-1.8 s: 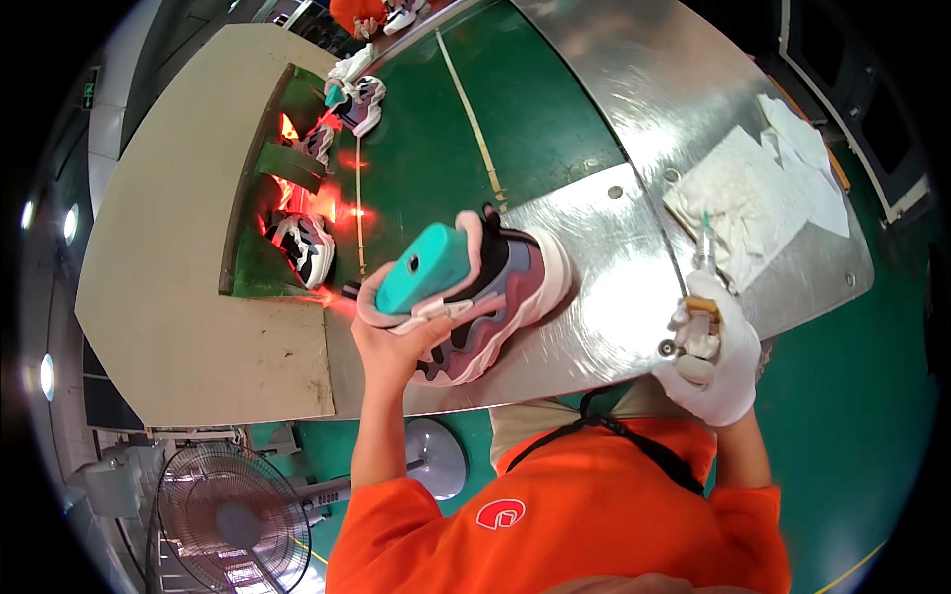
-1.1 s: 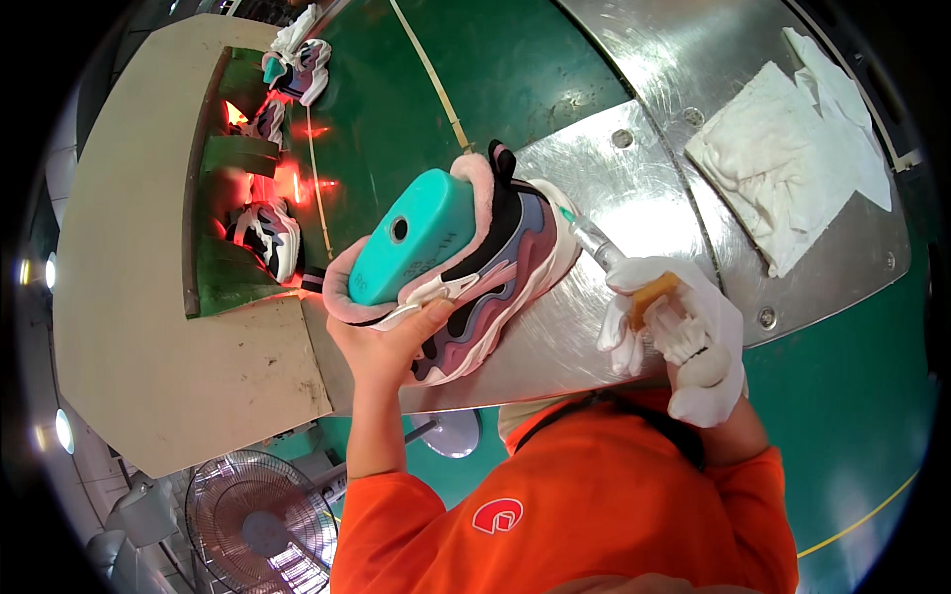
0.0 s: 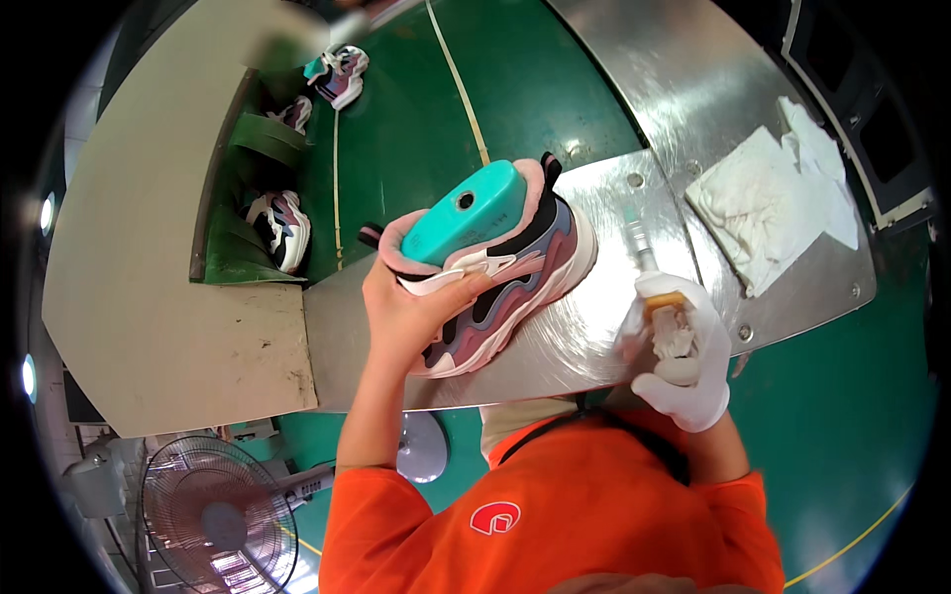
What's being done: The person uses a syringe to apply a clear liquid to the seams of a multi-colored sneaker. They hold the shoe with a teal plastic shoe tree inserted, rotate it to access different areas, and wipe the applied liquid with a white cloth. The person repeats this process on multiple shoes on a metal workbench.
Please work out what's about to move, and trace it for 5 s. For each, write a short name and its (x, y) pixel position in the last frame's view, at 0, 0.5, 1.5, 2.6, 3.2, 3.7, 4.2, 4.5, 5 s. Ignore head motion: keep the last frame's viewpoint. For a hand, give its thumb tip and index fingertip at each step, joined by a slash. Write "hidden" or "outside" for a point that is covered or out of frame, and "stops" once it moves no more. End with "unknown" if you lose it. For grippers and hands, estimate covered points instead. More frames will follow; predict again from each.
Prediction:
multi-colored sneaker with teal shoe tree: (490, 272) (397, 123) (384, 139) stops
syringe with teal tip and white cloth: (658, 294) (680, 277) (663, 212) (729, 216) (767, 237) (761, 255) (774, 271) (771, 289) (745, 265)
multi-colored sneaker with teal shoe tree: hidden hidden hidden hidden hidden hidden outside outside (590, 59)
left hand: (484, 275)/(433, 219) (387, 98)/(356, 109) (561, 232)/(562, 210) (550, 236)/(554, 220) (577, 234)/(569, 187) (591, 173)/(583, 179) (539, 97)/(539, 108) (614, 2)/outside (599, 82)/(548, 61)
right hand: (617, 383)/(638, 285) (630, 331)/(664, 276) (620, 250)/(663, 200) (674, 231)/(724, 189) (740, 258)/(759, 215) (748, 277)/(756, 233) (754, 309)/(771, 248) (732, 338)/(768, 269) (699, 318)/(735, 252)

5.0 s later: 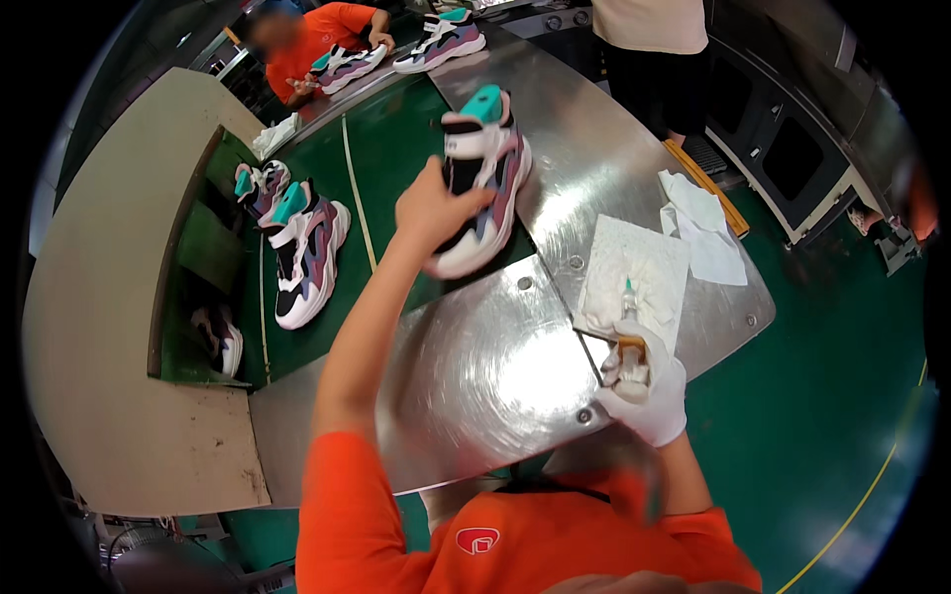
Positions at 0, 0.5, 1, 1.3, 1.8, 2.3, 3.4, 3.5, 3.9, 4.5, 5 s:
syringe with teal tip and white cloth: (630, 339) (638, 363) (647, 320) (631, 346) (496, 376) (593, 298) (654, 343) (624, 359) (408, 390) (417, 383) (459, 378)
multi-colored sneaker with teal shoe tree: (481, 181) (389, 404) (425, 402) (396, 454) (395, 454) (418, 449) (406, 447) (401, 443) (395, 439) (406, 437) (412, 438)
left hand: (491, 198)/(449, 181) (448, 416)/(384, 384) (408, 385)/(386, 293) (386, 447)/(369, 420) (402, 503)/(402, 481) (406, 505)/(406, 492) (405, 488)/(401, 473) (397, 482)/(401, 470) (401, 492)/(401, 470) (400, 500)/(405, 478) (403, 492)/(409, 480)
right hand: (594, 392)/(619, 329) (608, 404)/(622, 351) (619, 348)/(639, 303) (610, 378)/(619, 348) (523, 439)/(505, 331) (567, 356)/(578, 275) (652, 379)/(644, 332) (616, 377)/(624, 355) (444, 377)/(420, 391) (430, 365)/(442, 385) (474, 383)/(494, 390)

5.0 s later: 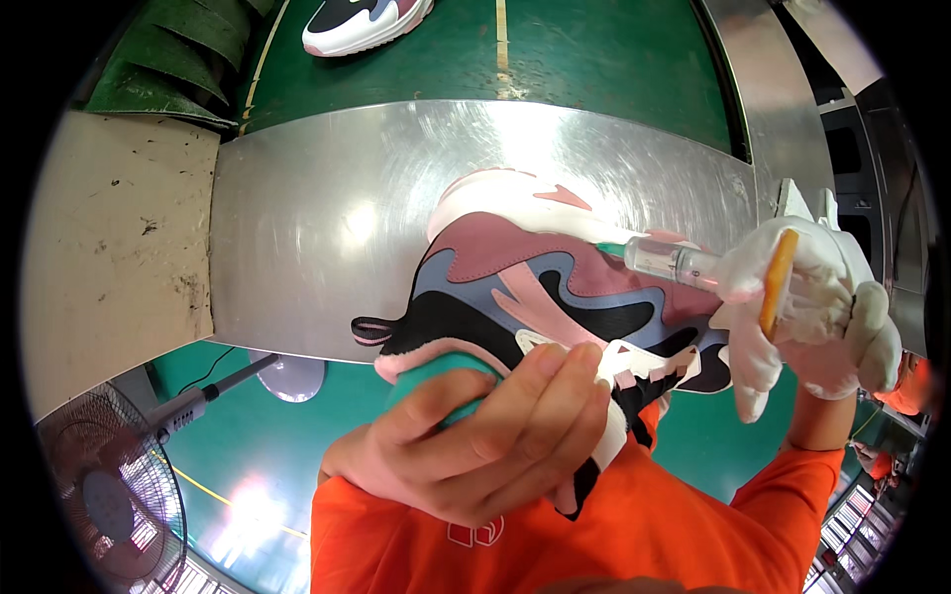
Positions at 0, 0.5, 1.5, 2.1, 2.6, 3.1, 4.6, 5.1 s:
syringe with teal tip and white cloth: (743, 279) (769, 290) (808, 312) (805, 332) (792, 342) (797, 365) (787, 411) (745, 377)
multi-colored sneaker with teal shoe tree: (547, 301) (560, 305) (595, 308) (624, 318) (609, 320) (602, 335) (645, 325) (671, 275)
left hand: (569, 414)/(580, 393) (559, 403)/(576, 386) (535, 378)/(572, 366) (549, 391)/(559, 358) (547, 401)/(545, 360) (552, 436)/(545, 415) (592, 412)/(602, 380) (601, 319)/(629, 232)
right hand: (850, 347)/(795, 331) (866, 361)/(797, 321) (881, 371)/(791, 309) (858, 380)/(802, 312) (817, 357)/(774, 316) (837, 404)/(790, 356) (791, 489)/(769, 378) (709, 466)/(736, 383)

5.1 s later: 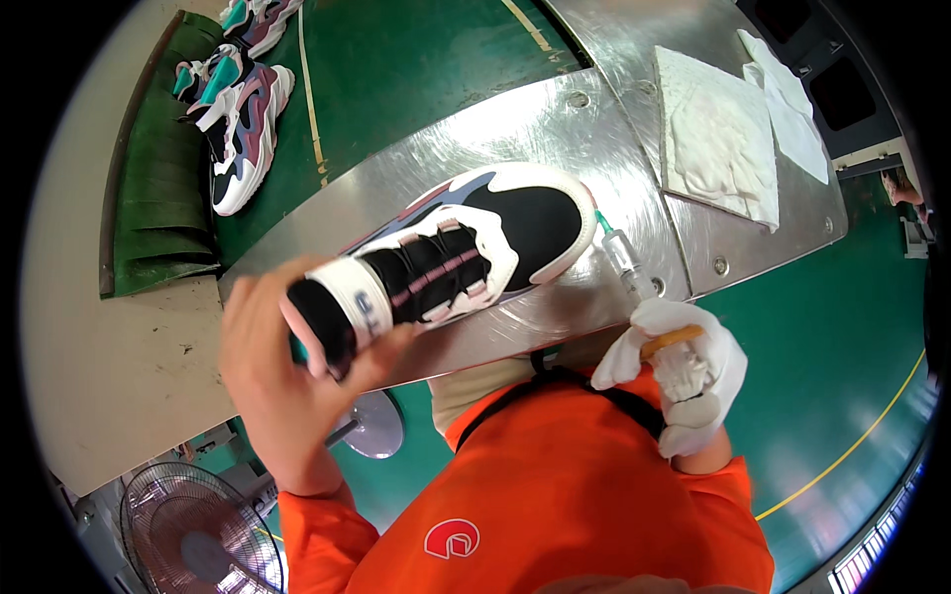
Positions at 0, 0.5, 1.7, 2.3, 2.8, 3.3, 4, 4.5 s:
syringe with teal tip and white cloth: (660, 327) (639, 321) (621, 243) (713, 230) (751, 180) (695, 132) (725, 120) (747, 235)
multi-colored sneaker with teal shoe tree: (446, 260) (420, 235) (443, 234) (430, 250) (436, 381) (442, 369) (437, 341) (410, 352)
left hand: (377, 330)/(321, 269) (352, 245)/(315, 213) (375, 310)/(324, 221) (566, 242)/(553, 206) (565, 324)/(560, 240) (573, 294)/(558, 221) (567, 276)/(545, 195) (548, 321)/(545, 229)
right hand: (639, 455)/(639, 340) (613, 448)/(624, 387) (578, 321)/(608, 239) (654, 300)/(703, 216) (647, 247)/(724, 161) (625, 200)/(672, 119) (662, 167)/(705, 105) (715, 271)/(728, 216)

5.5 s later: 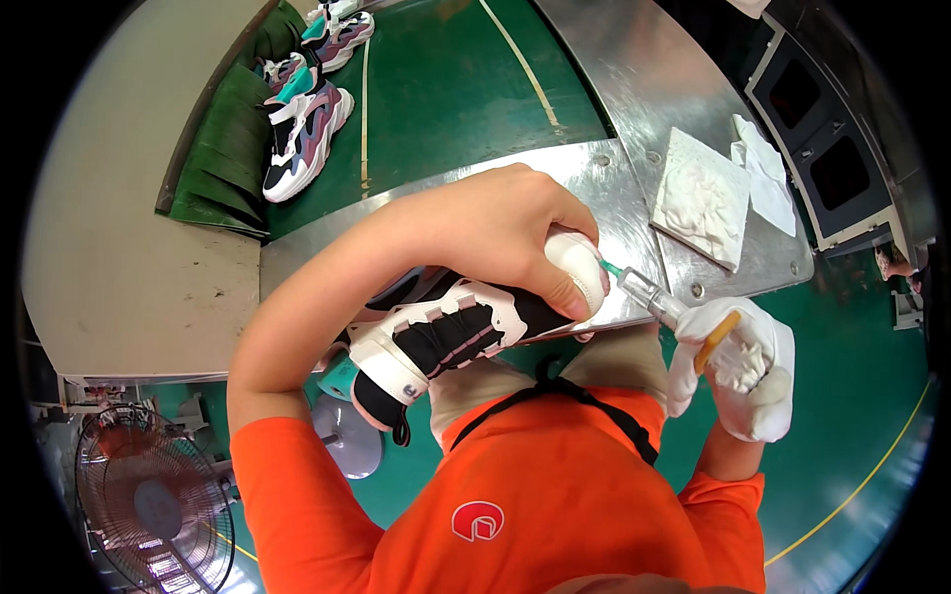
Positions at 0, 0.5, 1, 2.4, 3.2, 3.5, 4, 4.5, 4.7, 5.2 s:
syringe with teal tip and white cloth: (698, 330) (739, 304) (646, 268) (760, 169) (750, 171) (749, 167) (720, 159) (654, 155) (666, 190) (661, 226)
multi-colored sneaker with teal shoe tree: (458, 324) (457, 322) (457, 316) (545, 254) (545, 255) (547, 252) (538, 241) (514, 227) (533, 247) (534, 267)
left hand: (580, 316)/(578, 259) (578, 316)/(582, 261) (578, 311)/(581, 251) (513, 142)/(536, 72) (525, 148)/(545, 74) (525, 147)/(542, 75) (507, 143)/(520, 74) (460, 140)/(468, 84) (458, 153)/(464, 102) (438, 166)/(448, 130)
right hand: (761, 450)/(681, 316) (756, 394)/(718, 295) (609, 355)/(633, 259) (899, 347)/(728, 146) (880, 345)/(713, 168) (875, 334)/(704, 152) (844, 255)/(682, 143) (756, 226)/(622, 153) (750, 266)/(629, 189) (736, 302)/(643, 230)

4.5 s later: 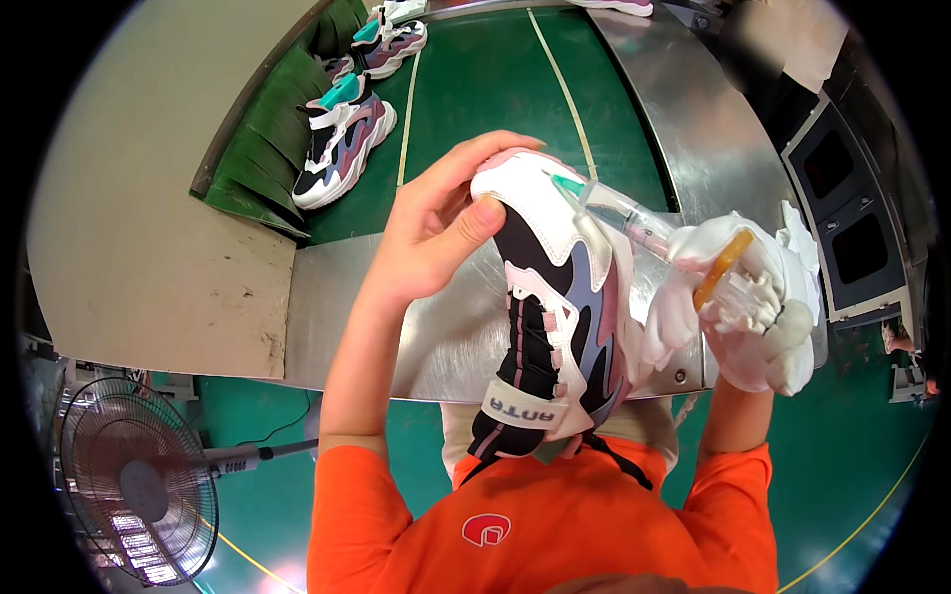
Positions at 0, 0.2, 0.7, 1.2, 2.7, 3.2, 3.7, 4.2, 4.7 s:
syringe with teal tip and white cloth: (698, 263) (701, 293) (687, 318) (698, 357) (725, 406) (718, 406) (713, 406) (694, 414) (695, 415)
multi-colored sneaker with teal shoe tree: (553, 304) (565, 321) (559, 332) (558, 348) (533, 337) (518, 320) (496, 324) (512, 357) (519, 354)
left hand: (516, 211)/(530, 146) (510, 221)/(520, 161) (484, 223)/(497, 180) (482, 228)/(493, 188) (458, 213)/(470, 227) (473, 269)/(473, 254) (421, 313)/(423, 304) (441, 416)/(445, 403) (449, 417)/(458, 408)
right hand: (774, 350)/(667, 250) (760, 377)/(666, 283) (741, 400)/(670, 318) (755, 439)/(677, 354) (762, 460)/(712, 399) (753, 479)/(700, 394) (738, 490)/(698, 397) (698, 496)/(683, 412) (681, 490)/(683, 406)

